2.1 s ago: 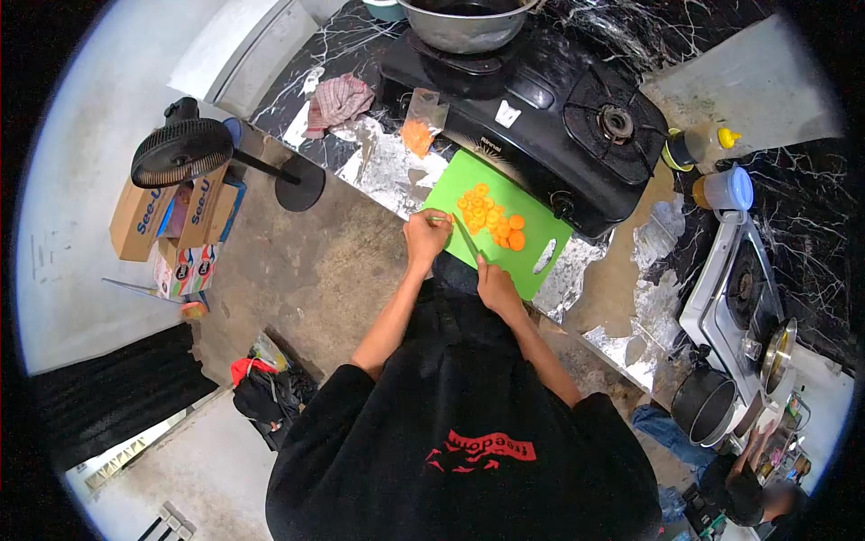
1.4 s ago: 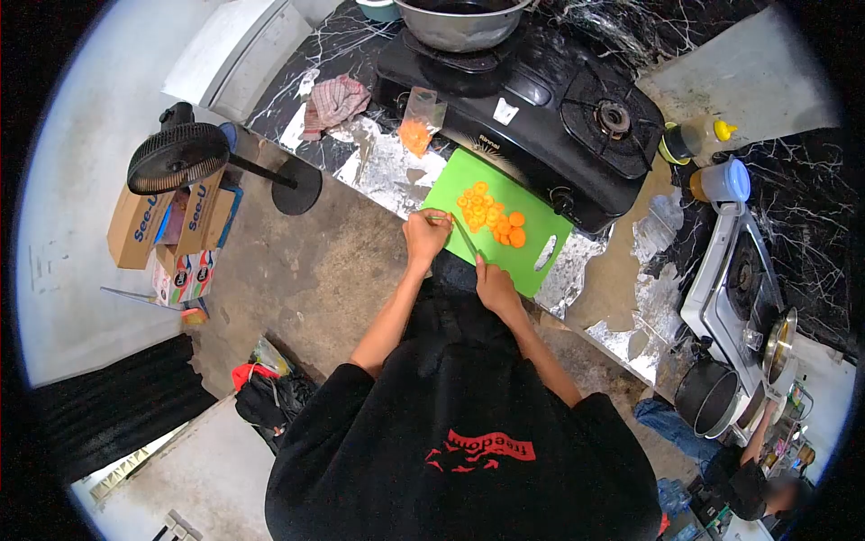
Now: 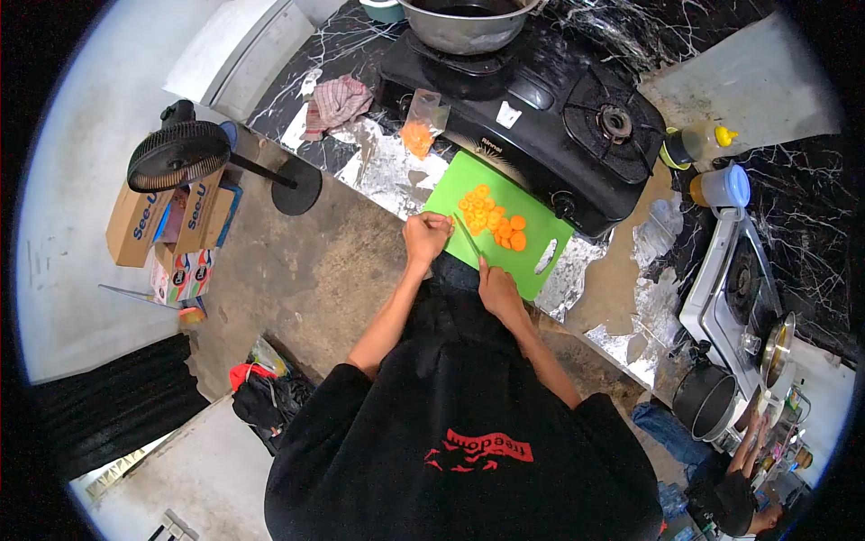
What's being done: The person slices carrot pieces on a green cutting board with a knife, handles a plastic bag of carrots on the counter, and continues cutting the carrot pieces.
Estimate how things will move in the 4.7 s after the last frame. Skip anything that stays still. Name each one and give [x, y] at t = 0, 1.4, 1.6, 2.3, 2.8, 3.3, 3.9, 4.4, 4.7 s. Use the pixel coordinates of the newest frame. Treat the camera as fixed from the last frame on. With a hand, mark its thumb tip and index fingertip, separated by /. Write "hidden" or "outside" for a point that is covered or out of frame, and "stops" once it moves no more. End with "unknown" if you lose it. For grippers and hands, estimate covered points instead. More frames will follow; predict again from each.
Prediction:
kitchen knife with wooden handle: [478, 253] [465, 237] [470, 246] [474, 257] [472, 255] [463, 237] [477, 257] stops
right hand: [482, 259]/[488, 279] [466, 243]/[477, 263] [473, 253]/[483, 272] [477, 261]/[484, 283] [472, 262]/[482, 285] [463, 239]/[473, 263] [479, 261]/[488, 284] [475, 257]/[482, 284] [473, 258]/[481, 283]

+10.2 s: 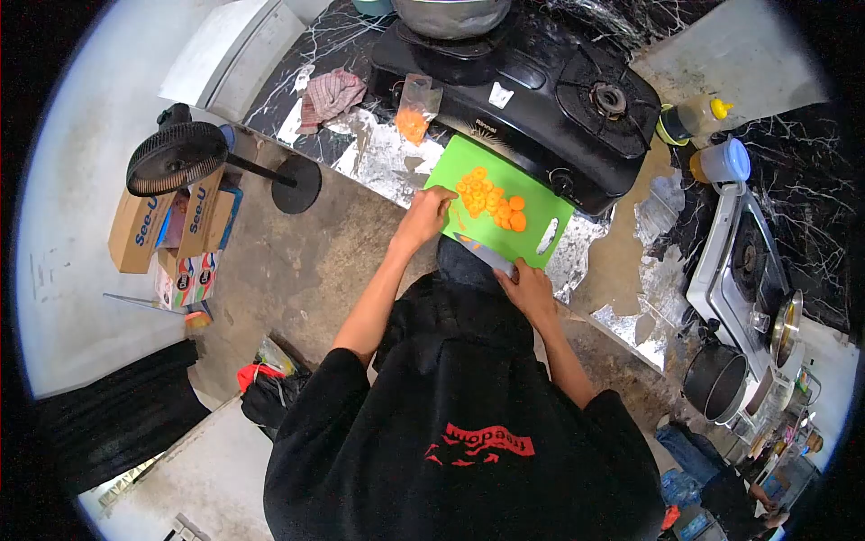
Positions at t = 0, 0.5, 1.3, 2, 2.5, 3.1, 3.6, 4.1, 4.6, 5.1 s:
left hand: [444, 205]/[454, 195] [438, 208]/[450, 197] [458, 228]/[468, 215] [461, 232]/[469, 222] [462, 234]/[470, 224] [460, 230]/[470, 219] [453, 218]/[467, 209] [453, 223]/[466, 215] [448, 222]/[460, 209] [446, 221]/[462, 207]
right hand: [499, 271]/[517, 272] [496, 260]/[514, 259] [497, 261]/[516, 261] [496, 260]/[515, 258] [497, 259]/[517, 258] [496, 258]/[516, 257] [498, 265]/[518, 266] [500, 258]/[520, 258] stops

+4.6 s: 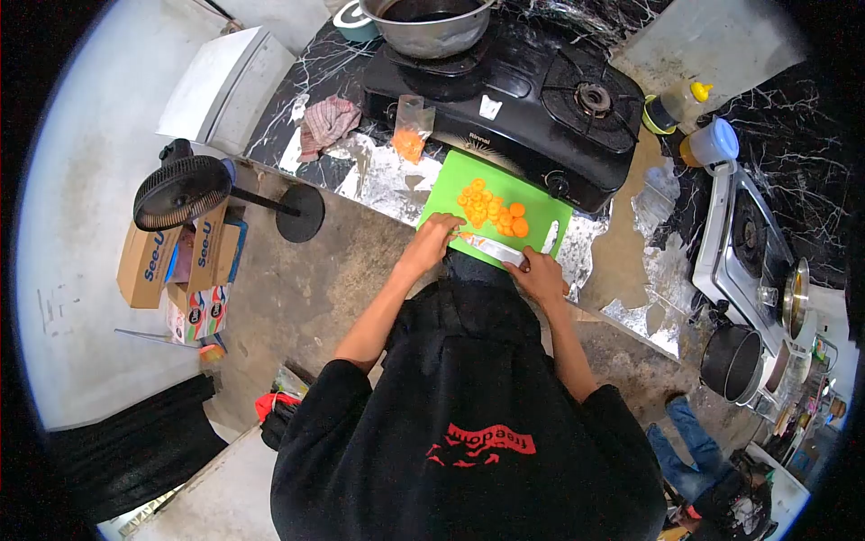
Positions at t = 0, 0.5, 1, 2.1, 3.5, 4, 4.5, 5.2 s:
kitchen knife with wooden handle: [515, 257] [514, 257] [514, 256] [513, 255] [509, 197] [489, 92] [474, 90] [436, 80]
small bunch of thin carrot strips: [465, 235] [463, 235] [466, 237] [466, 236] [443, 173] [427, 88] [418, 96] [403, 108]
left hand: [452, 235]/[462, 221] [450, 234]/[464, 219] [458, 237]/[472, 221] [463, 236]/[468, 230] [405, 181]/[405, 172] [405, 138]/[391, 119] [414, 132]/[391, 104] [417, 126]/[398, 100]
right hand: [506, 264]/[525, 263] [505, 264]/[523, 258] [504, 264]/[525, 262] [504, 264]/[524, 261] [504, 210]/[527, 206] [482, 103]/[510, 95] [469, 102]/[493, 90] [435, 73]/[436, 65]

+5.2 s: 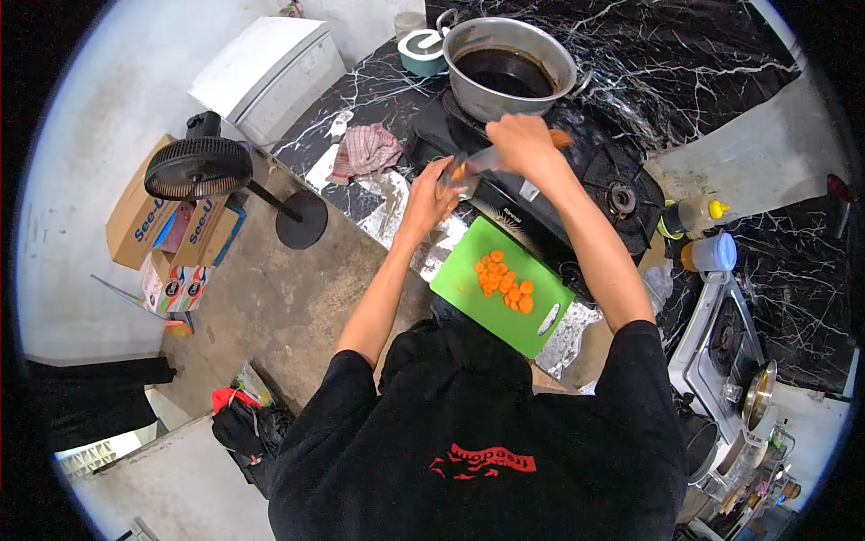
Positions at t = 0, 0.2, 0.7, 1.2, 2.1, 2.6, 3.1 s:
kitchen knife with wooden handle: [497, 156] [490, 161] [494, 162] [519, 169] [582, 427] [690, 462] [687, 489]
left hand: [463, 192]/[452, 159] [462, 189]/[454, 160] [460, 189]/[457, 164] [452, 192]/[452, 170] [465, 210]/[455, 191] [459, 222]/[448, 203] [463, 238]/[450, 218]
right hand: [499, 148]/[501, 140] [492, 155]/[492, 150] [496, 168]/[496, 153] [520, 178]/[534, 160] [544, 449]/[568, 434] [561, 524]/[588, 507] outside

